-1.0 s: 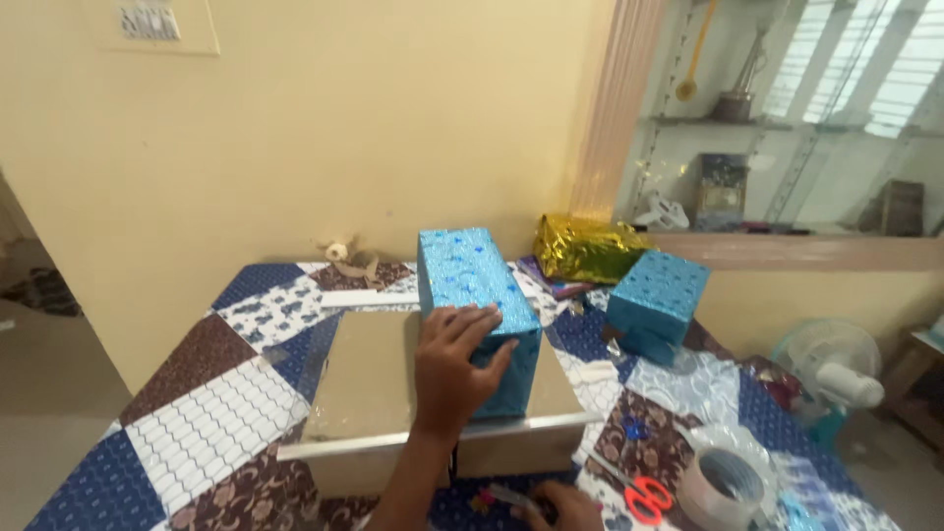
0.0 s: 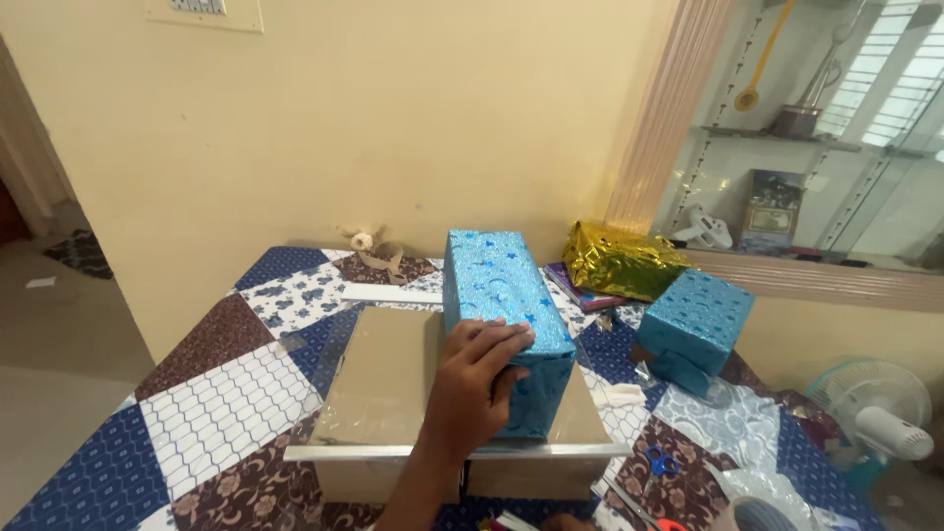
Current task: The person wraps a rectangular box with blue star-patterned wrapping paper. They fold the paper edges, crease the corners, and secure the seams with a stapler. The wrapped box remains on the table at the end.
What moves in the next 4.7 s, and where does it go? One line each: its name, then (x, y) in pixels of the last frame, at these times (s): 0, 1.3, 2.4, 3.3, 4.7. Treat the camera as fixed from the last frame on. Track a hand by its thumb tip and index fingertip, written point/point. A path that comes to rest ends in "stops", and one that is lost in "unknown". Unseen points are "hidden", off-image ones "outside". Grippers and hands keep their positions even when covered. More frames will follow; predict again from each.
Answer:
long box wrapped in blue star paper: (506, 324) (503, 310) (506, 303) stops
small pink and silver stapler: (515, 524) (536, 411) (535, 398) (540, 390) (532, 390)
left hand: (521, 367)/(530, 333) (496, 395)/(432, 334) (525, 396)/(450, 336) stops
right hand: outside/(543, 522) (557, 430)/(559, 411) (552, 403)/(555, 361) (554, 401)/(556, 385) (536, 399)/(547, 362)

